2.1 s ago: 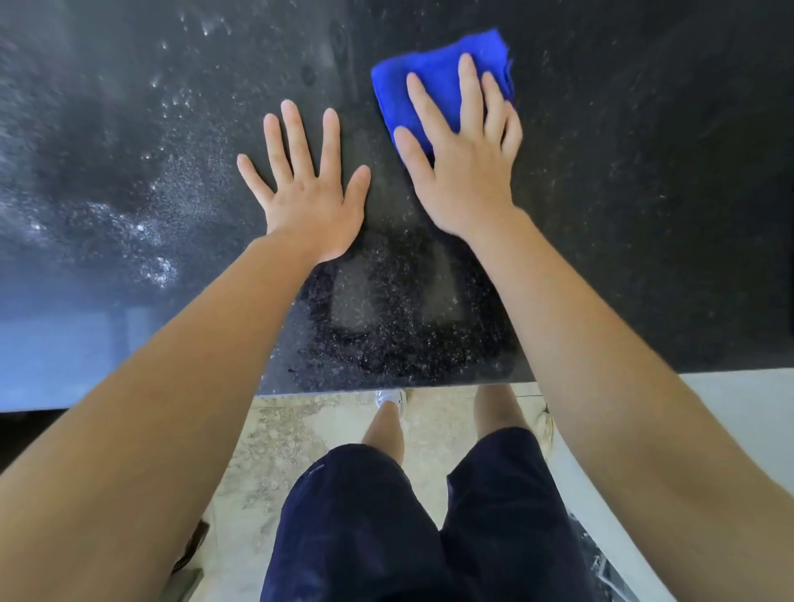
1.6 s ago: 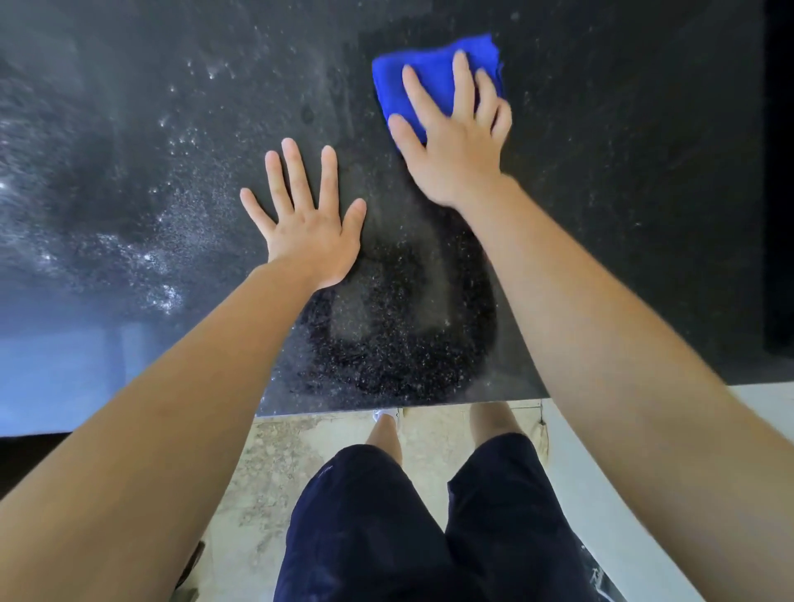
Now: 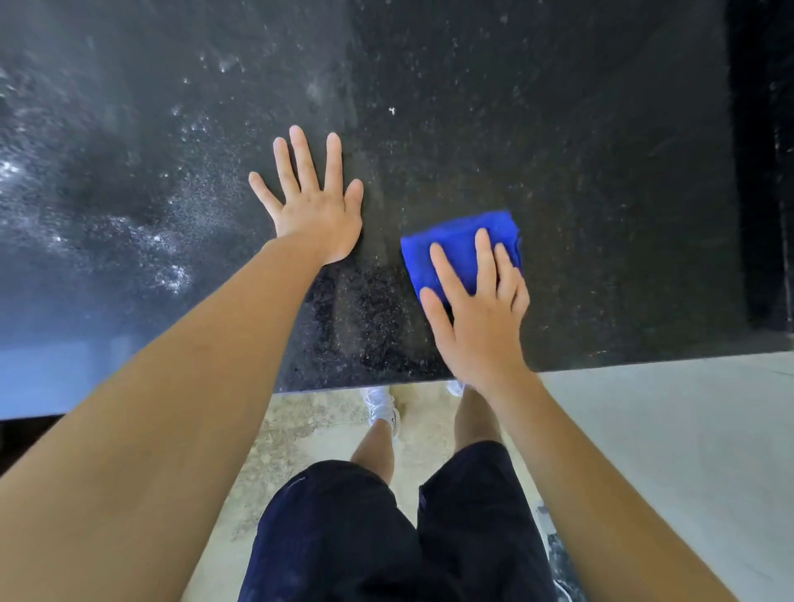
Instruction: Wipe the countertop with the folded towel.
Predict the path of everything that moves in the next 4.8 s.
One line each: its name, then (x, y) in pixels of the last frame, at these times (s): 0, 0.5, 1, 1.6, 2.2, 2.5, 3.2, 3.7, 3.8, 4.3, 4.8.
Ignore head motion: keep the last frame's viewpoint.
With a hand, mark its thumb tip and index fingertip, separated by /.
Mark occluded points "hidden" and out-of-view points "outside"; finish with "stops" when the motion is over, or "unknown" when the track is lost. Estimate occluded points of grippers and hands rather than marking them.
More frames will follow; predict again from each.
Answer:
folded blue towel: (462, 257) (425, 147) (407, 238) outside outside (345, 105) outside outside outside (353, 66) (269, 88)
left hand: (352, 180)/(328, 136) (307, 186)/(293, 152) (274, 135)/(233, 89) (275, 132)/(237, 88) (273, 131)/(235, 87) (270, 133)/(236, 89) (268, 134)/(224, 91) (269, 136)/(225, 92) (269, 137)/(224, 91) (274, 137)/(230, 90) (209, 223)/(185, 182)
right hand: (434, 294)/(443, 255) (390, 178)/(401, 138) (385, 274)/(390, 235) outside outside (329, 140)/(338, 118) (233, 4)/outside (228, 4)/outside (228, 1)/outside (325, 102)/(343, 78) (247, 128)/(257, 85)

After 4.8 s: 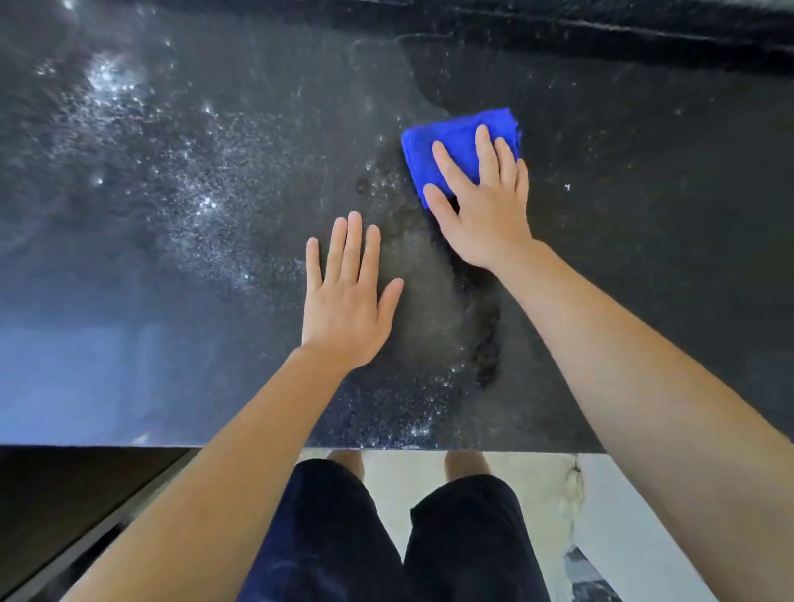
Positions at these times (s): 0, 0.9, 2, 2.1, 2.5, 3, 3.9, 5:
folded blue towel: (462, 155) (436, 173) (490, 318) (461, 257) (374, 178) (447, 272) (508, 405) (439, 387)
left hand: (391, 277)/(364, 232) (397, 277)/(368, 227) (393, 276)/(367, 225) (385, 275)/(356, 227) (321, 348)/(287, 303) (354, 366)/(318, 311) (352, 360)/(320, 308) (350, 358)/(320, 306)
right hand: (435, 190)/(444, 148) (413, 209)/(417, 174) (460, 352)/(466, 314) (435, 294)/(442, 256) (350, 234)/(347, 186) (421, 305)/(419, 264) (489, 449)/(475, 408) (428, 429)/(418, 388)

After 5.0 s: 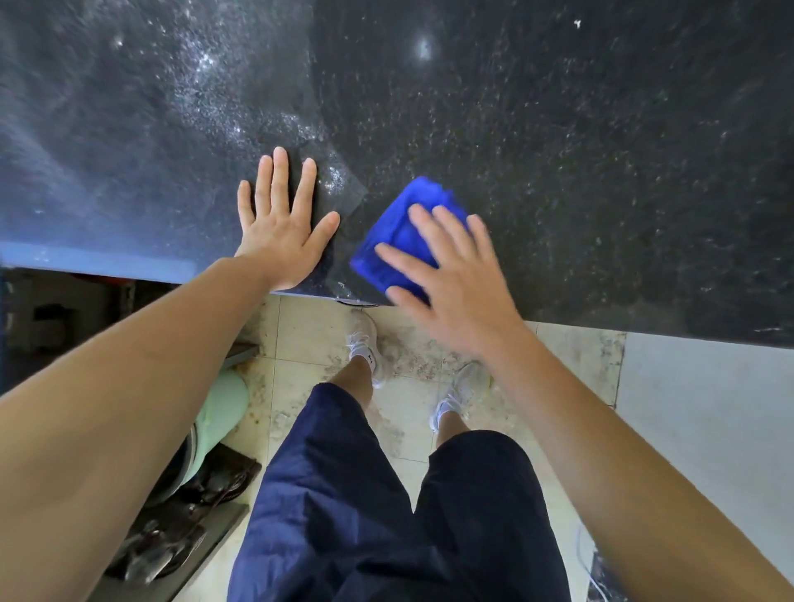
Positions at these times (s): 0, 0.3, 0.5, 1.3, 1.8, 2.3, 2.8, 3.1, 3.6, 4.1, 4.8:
folded blue towel: (413, 242) (536, 248) (438, 284) (295, 141) (320, 143) outside outside outside (303, 105) (267, 205) (191, 106)
left hand: (331, 214)/(305, 163) (331, 213)/(304, 163) (330, 211)/(306, 161) (211, 201)/(172, 149) (238, 169)/(181, 111) (243, 170)/(185, 110) (241, 165)/(184, 108) (243, 169)/(182, 107) (222, 157)/(180, 112) (142, 231)/(94, 203) (150, 229)/(105, 201)
right hand: (399, 281)/(393, 244) (495, 286)/(506, 247) (416, 329)/(413, 288) (270, 185)/(280, 148) (296, 186)/(305, 147) outside (245, 53)/(234, 25) outside (285, 155)/(284, 118) (252, 249)/(256, 216) (187, 158)/(185, 124)

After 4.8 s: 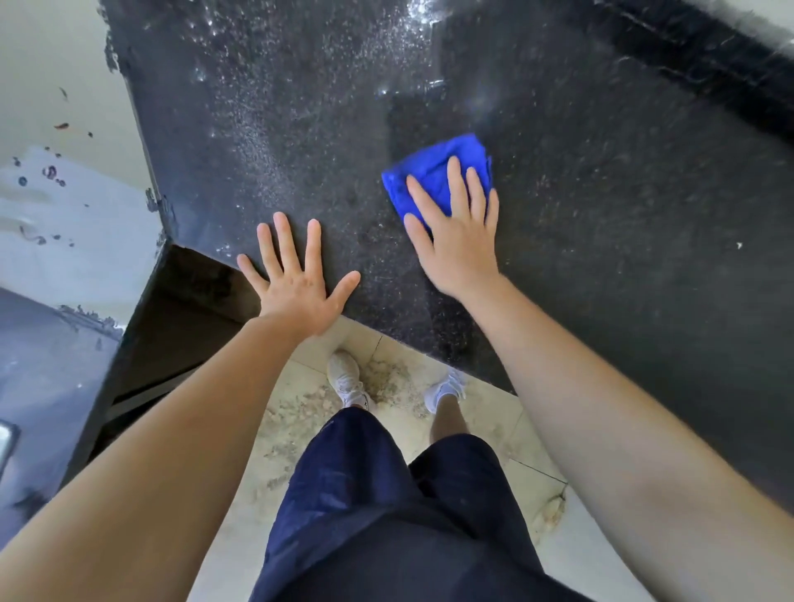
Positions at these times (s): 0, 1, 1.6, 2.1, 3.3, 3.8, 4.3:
folded blue towel: (438, 181) (425, 262) (440, 326) (314, 158) (286, 211) (373, 295) (226, 210)
left hand: (356, 270)/(310, 222) (339, 263)/(310, 222) (266, 253)/(219, 216) (233, 219)/(173, 185) (223, 217)/(171, 183) (161, 213)/(107, 177) (152, 210)/(116, 177)
right hand: (414, 221)/(417, 187) (409, 303)/(403, 267) (428, 363)/(418, 328) (297, 192)/(291, 156) (279, 249)/(268, 215) (359, 330)/(352, 294) (219, 246)/(203, 213)

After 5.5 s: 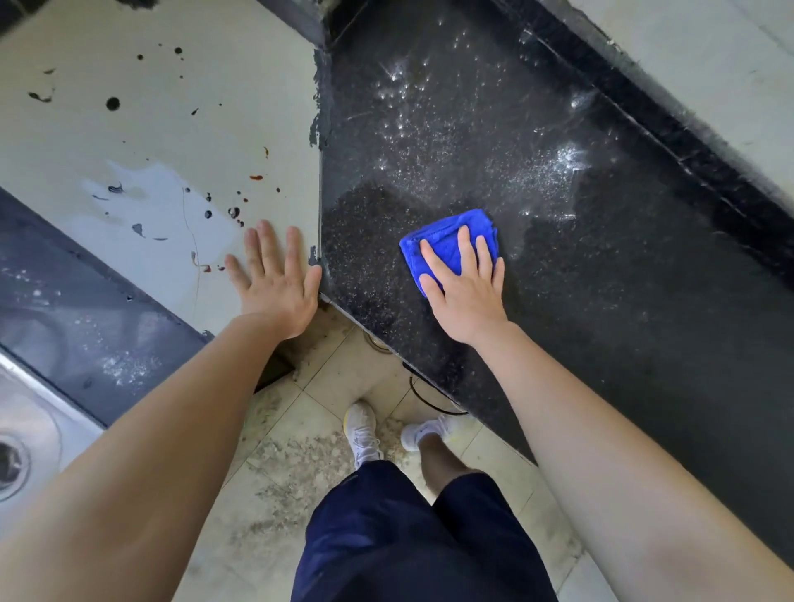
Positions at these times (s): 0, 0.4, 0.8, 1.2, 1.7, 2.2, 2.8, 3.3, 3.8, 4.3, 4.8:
folded blue towel: (450, 252) (515, 270) (580, 291) (583, 246) (566, 191) (513, 187) (534, 229) (545, 131) (644, 259) (639, 306) (657, 195)
left hand: (316, 265)/(290, 228) (334, 269)/(291, 230) (468, 284)/(400, 210) (490, 325)/(425, 218) (492, 322)/(427, 217) (491, 320)/(424, 216) (488, 321)/(422, 218) (488, 318)/(421, 216) (493, 320)/(427, 216) (502, 327)/(463, 214) (561, 301)/(550, 185)
right hand: (427, 274)/(428, 242) (494, 293)/(498, 261) (555, 307)/(562, 277) (557, 266)/(563, 237) (540, 214)/(544, 187) (493, 214)/(490, 185) (518, 260)/(517, 232) (519, 154)/(524, 131) (614, 275)/(625, 251) (608, 321)/(621, 293) (631, 215)/(638, 186)

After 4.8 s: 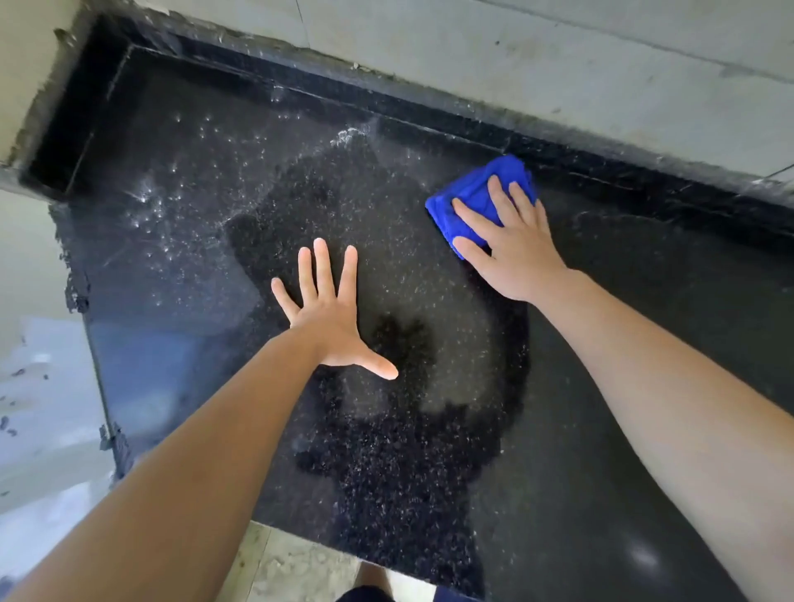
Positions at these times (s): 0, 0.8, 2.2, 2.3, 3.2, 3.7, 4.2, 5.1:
folded blue towel: (481, 205) (581, 210) (498, 243) (496, 245) (210, 123) (223, 108) (146, 97) (319, 152)
left hand: (403, 381)/(349, 247) (412, 364)/(358, 232) (401, 364)/(350, 233) (400, 362)/(349, 231) (87, 262)/(57, 240) (87, 259)/(60, 239) stops
right hand: (462, 238)/(461, 201) (544, 235)/(559, 207) (466, 274)/(476, 242) (463, 272)/(473, 241) (187, 159)/(189, 128) (203, 135)/(212, 107) (147, 138)/(156, 117) (290, 183)/(307, 150)

